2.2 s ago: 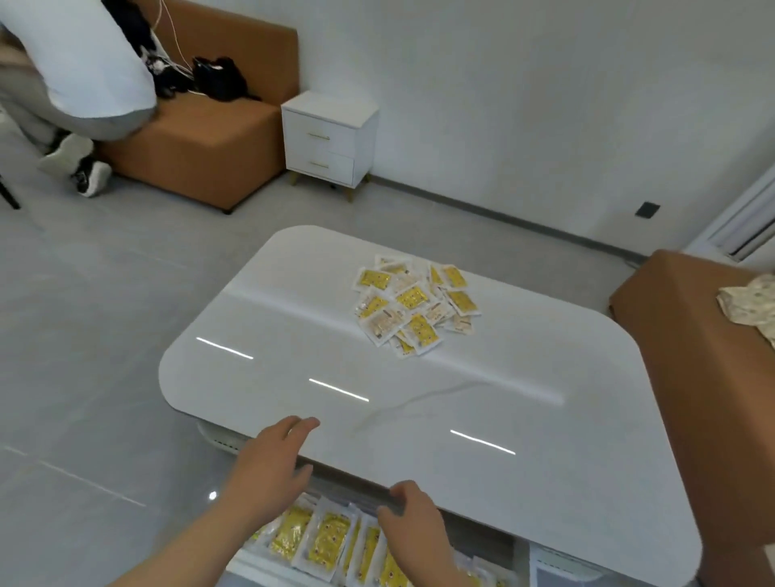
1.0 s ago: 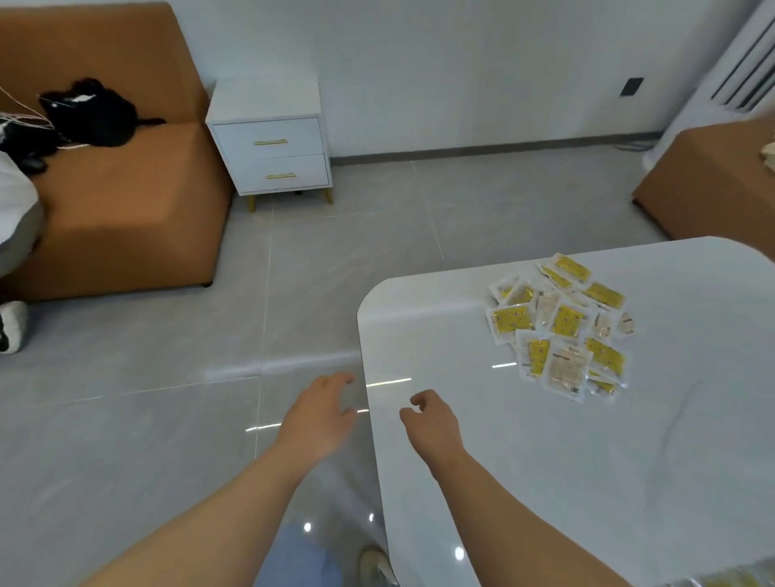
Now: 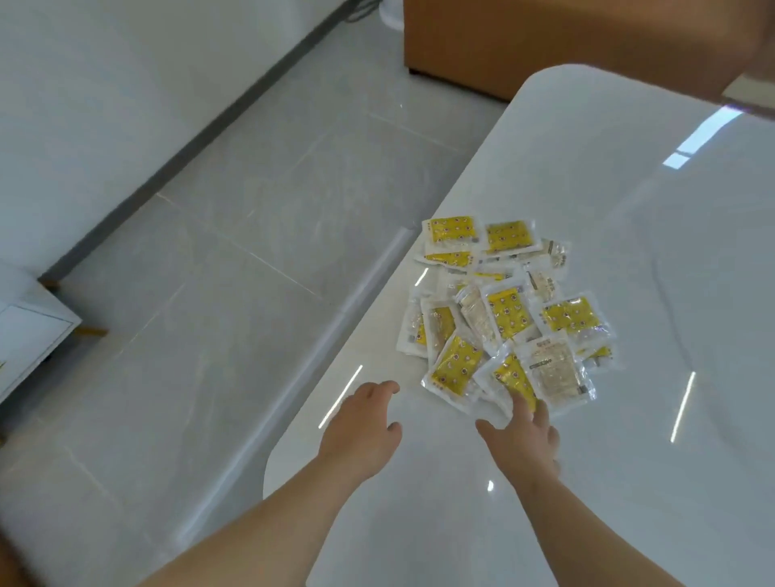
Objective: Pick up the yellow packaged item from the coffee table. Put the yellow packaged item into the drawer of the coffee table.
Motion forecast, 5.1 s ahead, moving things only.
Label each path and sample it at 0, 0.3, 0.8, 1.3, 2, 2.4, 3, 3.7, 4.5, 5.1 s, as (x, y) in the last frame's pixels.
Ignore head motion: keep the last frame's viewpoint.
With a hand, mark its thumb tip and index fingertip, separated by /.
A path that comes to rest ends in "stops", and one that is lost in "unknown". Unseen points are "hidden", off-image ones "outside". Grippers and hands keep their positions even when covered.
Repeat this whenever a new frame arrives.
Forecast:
yellow snack packet: (457, 366) (461, 361) (452, 349) (425, 435) (405, 477) (388, 496) (406, 503) outside outside outside
bunch of yellow packets with beige backs: (556, 373) (553, 366) (546, 376) (499, 440) (497, 469) (483, 441) (479, 487) (512, 569) outside outside
left hand: (397, 409)/(400, 371) (467, 371)/(462, 322) (452, 360)/(460, 325) (432, 398)/(453, 370) (408, 429)/(413, 398) (387, 488)/(378, 418) (398, 472)/(396, 449) (515, 566)/(511, 551) outside outside
right hand: (482, 416)/(514, 384) (486, 396)/(529, 345) (497, 399)/(514, 364) (487, 419)/(501, 400) (474, 438)/(456, 392) (503, 458)/(495, 435) (497, 506)/(487, 514) outside outside outside

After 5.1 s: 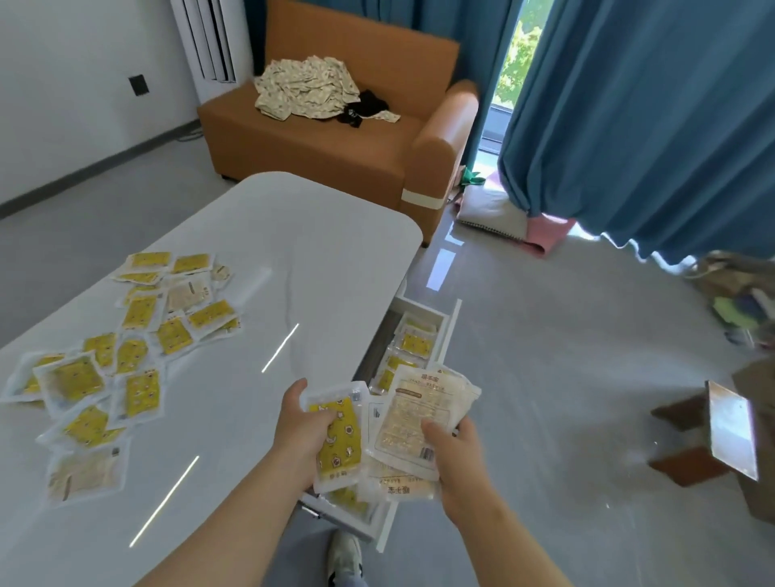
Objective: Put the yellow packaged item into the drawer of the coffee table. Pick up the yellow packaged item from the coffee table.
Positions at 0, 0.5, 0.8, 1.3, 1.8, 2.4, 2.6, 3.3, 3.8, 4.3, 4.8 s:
yellow snack packet: (338, 436) (348, 412) (371, 443) (353, 466) (338, 466) (338, 466) (338, 466) (338, 466) (338, 466) (338, 466) hidden
bunch of yellow packets with beige backs: (418, 426) (407, 378) (415, 378) (391, 389) (372, 420) (374, 417) (372, 421) (375, 408) (382, 412) (381, 415) (380, 397)
left hand: (333, 412)/(307, 376) (333, 392)/(323, 376) (349, 440)/(340, 430) (329, 470)/(331, 462) (363, 432)/(361, 435) (363, 486)/(362, 480) (361, 478)/(367, 478) (344, 431)/(340, 426) (381, 463)/(386, 464) (371, 455)/(343, 433) (362, 433)/(346, 422)
right hand: (424, 425)/(425, 407) (410, 374)/(409, 366) (416, 373)/(414, 364) (392, 383)/(389, 377) (370, 414)/(363, 409) (384, 406)/(373, 405) (383, 411)/(376, 414) (381, 400)/(377, 401) (386, 395)/(369, 404) (387, 419)/(358, 410) (383, 403)/(370, 393)

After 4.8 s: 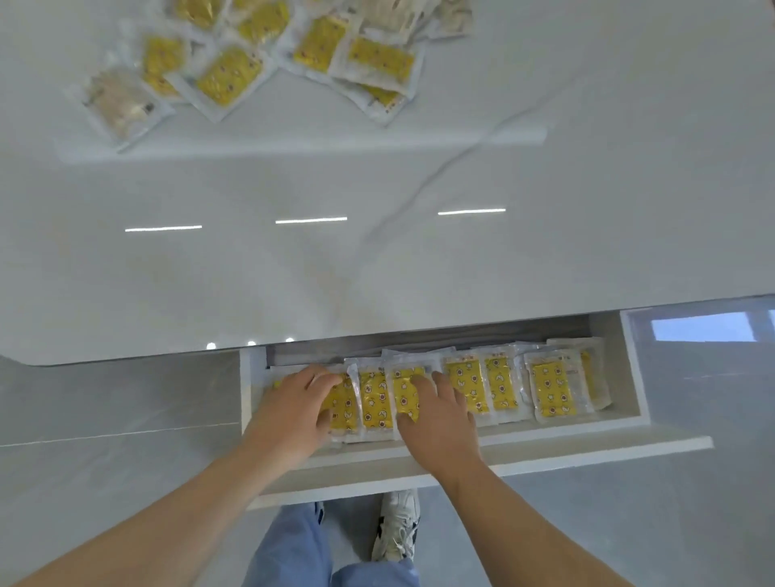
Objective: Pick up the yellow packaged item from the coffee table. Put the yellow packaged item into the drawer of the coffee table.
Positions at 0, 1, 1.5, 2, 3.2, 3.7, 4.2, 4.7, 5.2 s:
bunch of yellow packets: (157, 67) (157, 67) (123, 86) (159, 41) (151, 91) (234, 166) (250, 159) (160, 130) (229, 185)
bunch of yellow packets: (228, 75) (228, 75) (234, 89) (213, 84) (285, 141) (247, 161) (205, 201) (181, 213) (307, 205)
left hand: (336, 401)/(344, 363) (160, 91)/(147, 35) (116, 70)/(105, 13) (152, 47)/(168, 59) (158, 99)/(169, 94) (219, 180)/(213, 160) (240, 173)/(236, 129) (168, 135)/(164, 137) (240, 194)/(238, 169)
right hand: (401, 408)/(410, 371) (226, 104)/(263, 75) (206, 111)/(211, 85) (242, 15)/outside (286, 158)/(321, 165) (299, 192)/(290, 183) (157, 249)/(249, 207) (194, 231)/(228, 219) (323, 196)/(328, 200)

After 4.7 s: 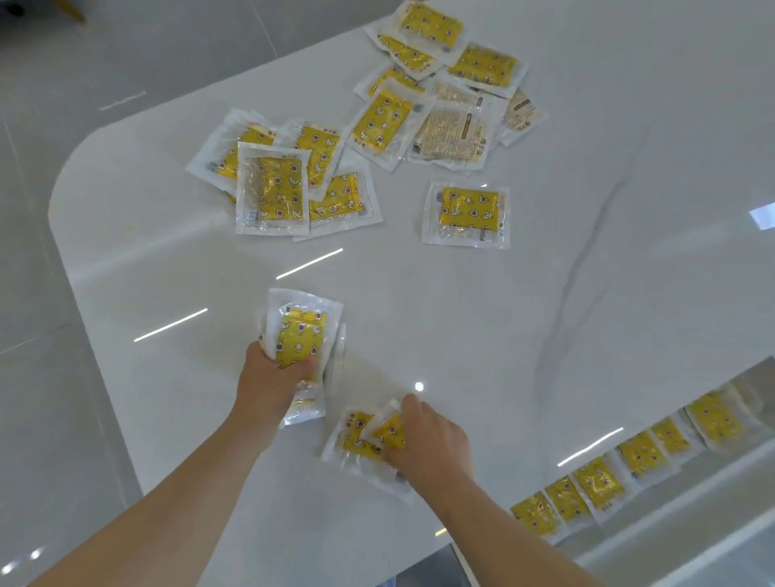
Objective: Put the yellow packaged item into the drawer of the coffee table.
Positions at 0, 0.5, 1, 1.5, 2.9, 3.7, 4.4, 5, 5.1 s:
bunch of yellow packets: (302, 345) (432, 400) (723, 554) (591, 510) (573, 503) (580, 507) (572, 495) (589, 488) (588, 484)
bunch of yellow packets: (381, 436) (550, 415) outside (695, 466) (649, 455) (681, 435) (678, 440) (652, 455) (650, 455)
left hand: (328, 358)/(300, 345) (456, 412)/(422, 374) (757, 576)/(691, 497) (599, 515)/(534, 466) (564, 487)/(545, 468) (556, 481)/(550, 463) (544, 495)/(515, 477) (575, 477)/(538, 435) (600, 467)/(551, 422)
right hand: (384, 436)/(403, 406) (538, 385)/(526, 375) (737, 473)/(722, 459) (662, 441)/(658, 425) (633, 440)/(623, 427) (676, 432)/(672, 389) (649, 435)/(631, 383) (623, 454)/(586, 406) (619, 448)/(592, 402)

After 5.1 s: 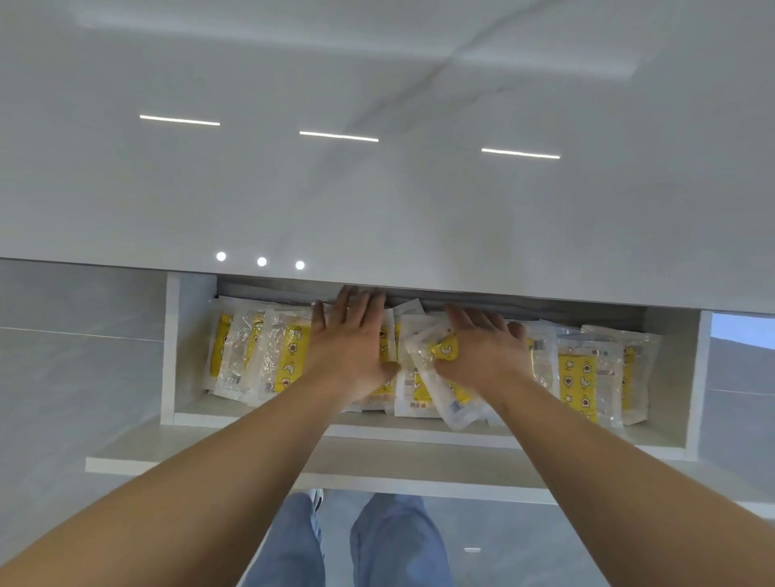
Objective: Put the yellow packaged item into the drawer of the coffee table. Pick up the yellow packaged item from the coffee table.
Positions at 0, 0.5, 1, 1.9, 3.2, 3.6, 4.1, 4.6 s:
left hand: (397, 357)/(379, 283) (362, 339)/(381, 287) (317, 358)/(322, 297) unknown
right hand: (436, 353)/(445, 296) (430, 354)/(462, 301) (384, 376)/(403, 329) unknown

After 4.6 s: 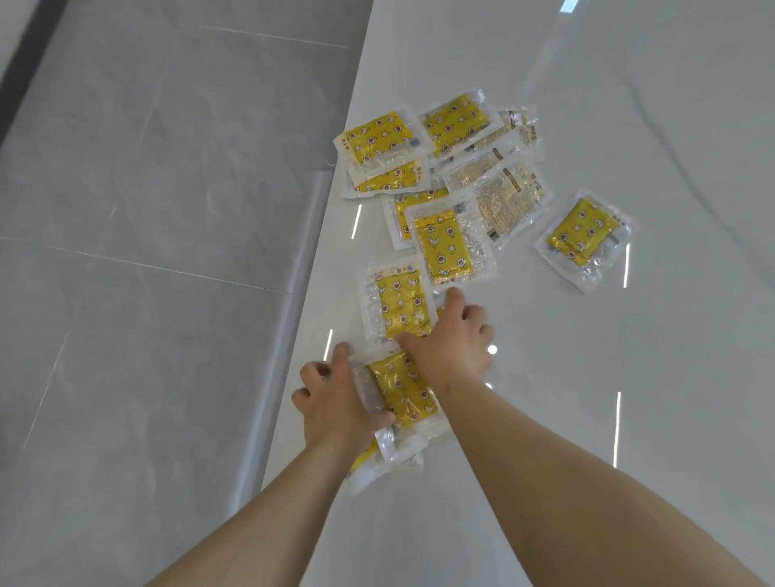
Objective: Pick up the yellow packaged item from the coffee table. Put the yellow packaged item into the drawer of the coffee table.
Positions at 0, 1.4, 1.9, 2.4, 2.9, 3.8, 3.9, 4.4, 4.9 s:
stack of yellow packets: (402, 387) outside hidden hidden hidden outside outside outside outside
left hand: (394, 409)/(349, 342) outside unknown
right hand: (400, 329)/(447, 292) outside unknown

